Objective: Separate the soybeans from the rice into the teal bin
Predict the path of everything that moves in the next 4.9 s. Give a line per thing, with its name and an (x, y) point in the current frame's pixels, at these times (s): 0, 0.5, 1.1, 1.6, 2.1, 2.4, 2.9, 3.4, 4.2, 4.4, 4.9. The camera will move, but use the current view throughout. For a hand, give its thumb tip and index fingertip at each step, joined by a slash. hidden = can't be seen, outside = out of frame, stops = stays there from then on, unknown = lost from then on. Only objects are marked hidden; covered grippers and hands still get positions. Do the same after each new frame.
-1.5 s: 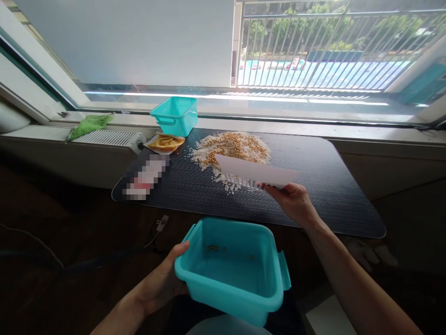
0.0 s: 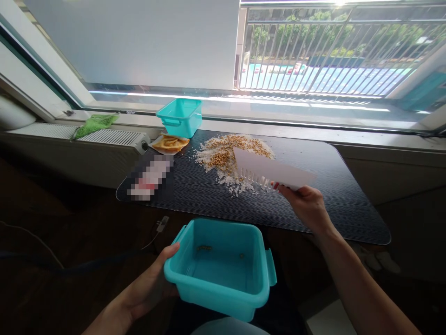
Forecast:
teal plastic bin: (220, 267) (224, 268) (228, 269) (230, 270) (230, 269) (230, 269) (230, 270) (229, 269) (227, 267) (226, 268) (221, 267)
white slotted card: (268, 171) (266, 173) (260, 179) (262, 183) (260, 183) (266, 187) (263, 191) (259, 186) (259, 188) (258, 194) (248, 202)
left hand: (178, 240)/(196, 244) (184, 240)/(198, 244) (188, 240)/(205, 245) (188, 238)/(206, 244) (186, 238)/(203, 242) (187, 239)/(206, 244) (187, 238)/(206, 244) (187, 237)/(206, 245) (185, 240)/(204, 243) (185, 238)/(203, 243) (179, 238)/(197, 244)
right hand: (276, 186)/(274, 185) (273, 185)/(272, 183) (269, 192)/(267, 191) (272, 197)/(270, 196) (269, 197)/(267, 196) (277, 201)/(274, 199) (275, 205)/(272, 202) (270, 201)/(267, 198) (270, 203)/(267, 202) (270, 207)/(267, 205) (259, 212)/(255, 206)

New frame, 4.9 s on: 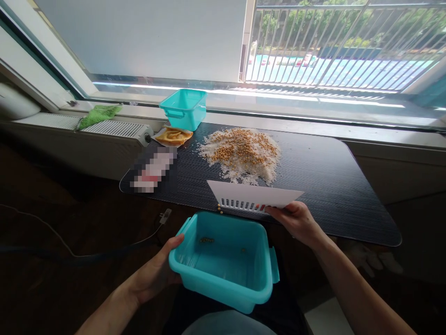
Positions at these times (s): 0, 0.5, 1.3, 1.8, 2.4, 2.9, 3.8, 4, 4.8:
white slotted card: (252, 197) (263, 174) (270, 172) (265, 178) (254, 176) (273, 167) (262, 175) (261, 182) (249, 197)
right hand: (264, 208)/(259, 202) (270, 194)/(267, 194) (276, 189)/(274, 189) (273, 193)/(270, 193) (260, 192)/(257, 193) (275, 184)/(273, 184) (269, 192)/(266, 191) (269, 197)/(267, 194) (264, 203)/(254, 198)

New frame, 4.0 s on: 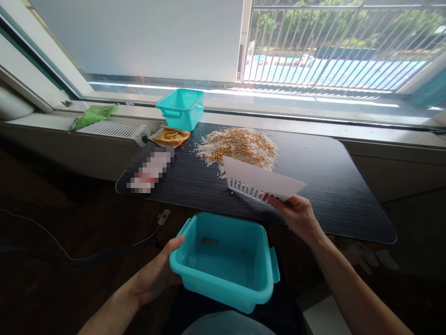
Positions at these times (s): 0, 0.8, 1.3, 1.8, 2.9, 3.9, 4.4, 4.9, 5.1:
teal plastic bin: (224, 261) (225, 261) (224, 261) (223, 260) (218, 259) (209, 251) stops
white slotted card: (259, 181) (247, 197) (252, 168) (246, 168) (238, 175) (252, 164) (244, 162) (248, 163) (249, 164)
left hand: (184, 231)/(201, 236) (186, 233)/(202, 238) (185, 230)/(203, 239) (182, 232)/(199, 236) (175, 232)/(193, 234) (171, 229)/(186, 231) (172, 230)/(189, 233) stops
right hand: (267, 197)/(265, 193) (262, 202)/(252, 198) (260, 179)/(259, 179) (254, 181)/(253, 183) (250, 187)/(246, 184) (260, 178)/(258, 181) (253, 174)/(252, 178) (257, 178)/(255, 181) (257, 178)/(255, 182)

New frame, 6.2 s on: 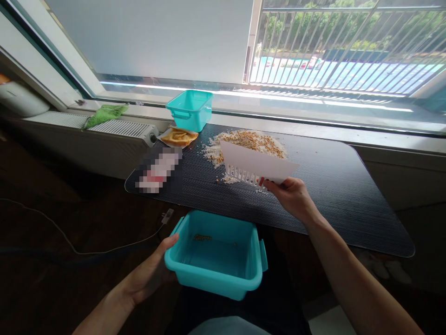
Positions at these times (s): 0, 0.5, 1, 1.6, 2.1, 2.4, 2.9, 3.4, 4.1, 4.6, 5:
white slotted card: (255, 166) (253, 169) (251, 171) (227, 212) (235, 175) (265, 165) (254, 162) (253, 162) (251, 164) (251, 162) (247, 166)
right hand: (262, 182)/(260, 184) (261, 184)/(259, 186) (260, 187)/(257, 189) (242, 220)/(233, 216) (242, 190)/(239, 190) (269, 181)/(267, 183) (260, 177)/(260, 184) (261, 179)/(260, 184) (259, 182)/(257, 185) (258, 178)/(256, 183) (254, 181)/(253, 185)

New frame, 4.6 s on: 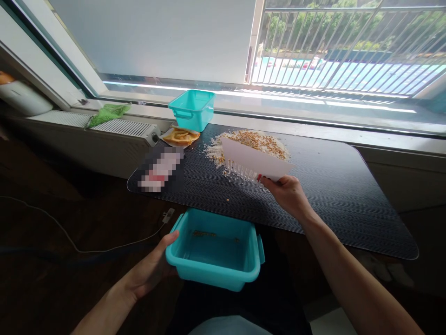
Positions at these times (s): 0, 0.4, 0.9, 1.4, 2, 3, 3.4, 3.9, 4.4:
teal plastic bin: (215, 248) (215, 248) (212, 248) (218, 251) (223, 257) stops
white slotted card: (254, 162) (249, 166) (240, 170) (254, 192) (248, 219) (258, 188) (255, 188) (293, 166) (275, 168)
left hand: (178, 229)/(192, 232) (177, 228)/(193, 232) (176, 226)/(191, 227) (181, 226)/(198, 231) (183, 229)/(202, 234) stops
right hand: (260, 179)/(258, 183) (256, 181)/(255, 186) (250, 184)/(247, 183) (265, 206)/(258, 202) (266, 221)/(259, 222) (264, 202)/(259, 200) (264, 201)/(260, 197) (294, 182)/(293, 181) (280, 183)/(278, 182)

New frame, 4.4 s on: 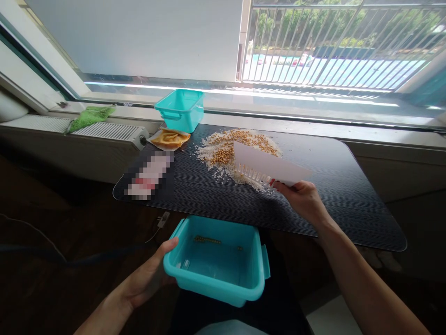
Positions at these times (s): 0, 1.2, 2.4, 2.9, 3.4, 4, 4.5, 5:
teal plastic bin: (216, 260) (217, 260) (208, 255) (207, 254) (206, 253) (210, 256) (212, 257) (213, 257)
white slotted card: (267, 167) (289, 202) (233, 180) (231, 188) (244, 203) (288, 175) (274, 173) (278, 176)
left hand: (176, 234)/(194, 239) (178, 234)/(195, 238) (168, 234)/(185, 235) (168, 234)/(185, 234) (167, 235)/(184, 235) (170, 235)/(187, 236) (176, 234)/(190, 236) (175, 234)/(191, 236)
right hand: (273, 182)/(271, 181) (289, 219)/(286, 213) (245, 193)/(242, 190) (245, 197)/(241, 194) (256, 216)/(249, 211) (289, 196)/(288, 193) (280, 191)/(278, 191) (284, 192)/(281, 192)

